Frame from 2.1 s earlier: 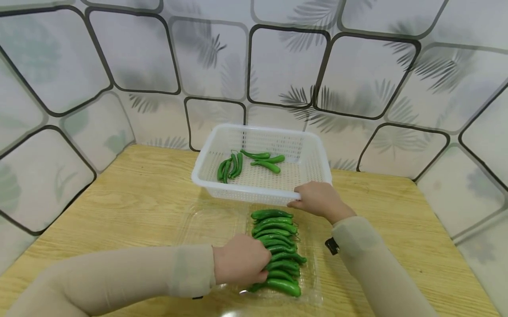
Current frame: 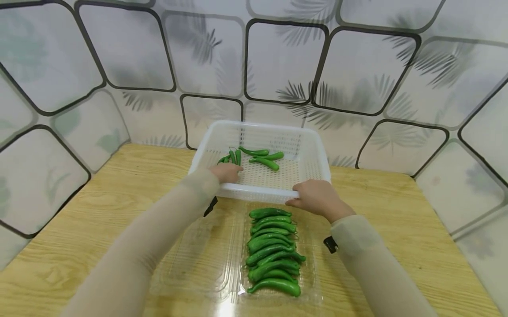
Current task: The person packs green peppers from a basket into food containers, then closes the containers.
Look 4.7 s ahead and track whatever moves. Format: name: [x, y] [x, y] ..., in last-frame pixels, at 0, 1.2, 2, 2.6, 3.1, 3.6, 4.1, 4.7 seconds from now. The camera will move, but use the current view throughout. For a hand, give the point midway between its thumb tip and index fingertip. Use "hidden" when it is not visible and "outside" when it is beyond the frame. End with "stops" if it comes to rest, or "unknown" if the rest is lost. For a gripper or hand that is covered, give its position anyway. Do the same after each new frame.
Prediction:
pair of green peppers: [236, 158] hidden [241, 158] [249, 148] [252, 154] [263, 171] [275, 218] [283, 264]
left hand: [242, 172] [241, 164] [243, 150] [242, 145] [241, 150] [244, 165] [256, 204] [267, 258]

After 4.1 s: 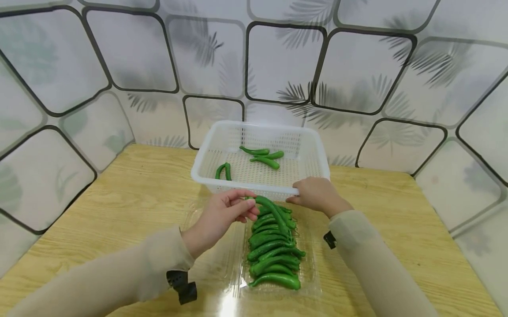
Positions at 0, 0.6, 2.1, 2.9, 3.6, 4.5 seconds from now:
pair of green peppers: [275, 214] [282, 258] [282, 268] [285, 269] [283, 270] [272, 269]
left hand: [256, 200] [267, 252] [262, 272] [263, 277] [277, 265] [236, 173]

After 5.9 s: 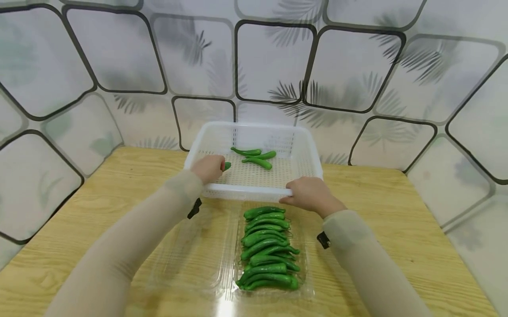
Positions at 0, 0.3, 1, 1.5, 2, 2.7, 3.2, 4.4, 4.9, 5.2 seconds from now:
thick dark green pepper: [226, 166] [229, 164] [239, 162] [244, 171] [262, 204] [281, 247] [284, 256] [274, 254] stops
long tapered green pepper: [211, 172] [211, 172] [211, 172] [211, 172] [211, 172] [211, 172] [211, 172] [211, 172] [219, 170] [223, 170]
left hand: [222, 171] [225, 165] [234, 161] [241, 171] [258, 203] [275, 248] [280, 254] [221, 165] [218, 179] [218, 183]

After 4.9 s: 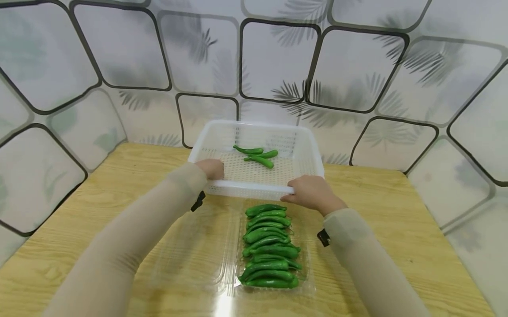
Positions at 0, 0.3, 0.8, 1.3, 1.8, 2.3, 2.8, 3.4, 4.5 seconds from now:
long tapered green pepper: [223, 167] [227, 166] [231, 160] [236, 158] [243, 175] [263, 215] [276, 271] [268, 279] [267, 282]
left hand: [221, 176] [221, 180] [224, 163] [229, 162] [234, 178] [252, 217] [267, 270] [264, 262] [253, 172]

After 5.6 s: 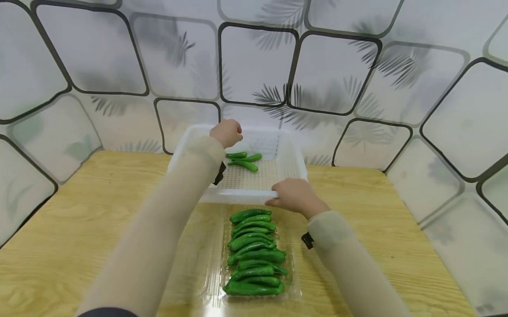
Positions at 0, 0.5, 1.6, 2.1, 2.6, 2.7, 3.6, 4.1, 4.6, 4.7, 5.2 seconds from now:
light green pepper: [245, 165] [245, 165] [241, 164] [242, 155] [240, 166] [241, 170] [254, 196] [263, 222] [265, 227] [265, 228] [268, 232]
left hand: [242, 137] [245, 158] [234, 163] [234, 159] [234, 169] [235, 171] [247, 199] [256, 222] [257, 230] stops

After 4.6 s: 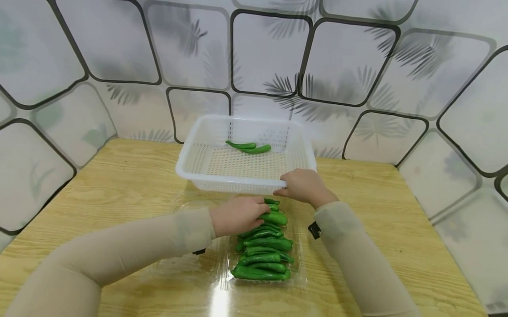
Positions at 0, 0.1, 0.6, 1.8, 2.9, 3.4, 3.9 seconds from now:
left hand: [265, 220] [266, 221] [268, 222] [255, 142] [243, 148] [230, 157] [228, 155]

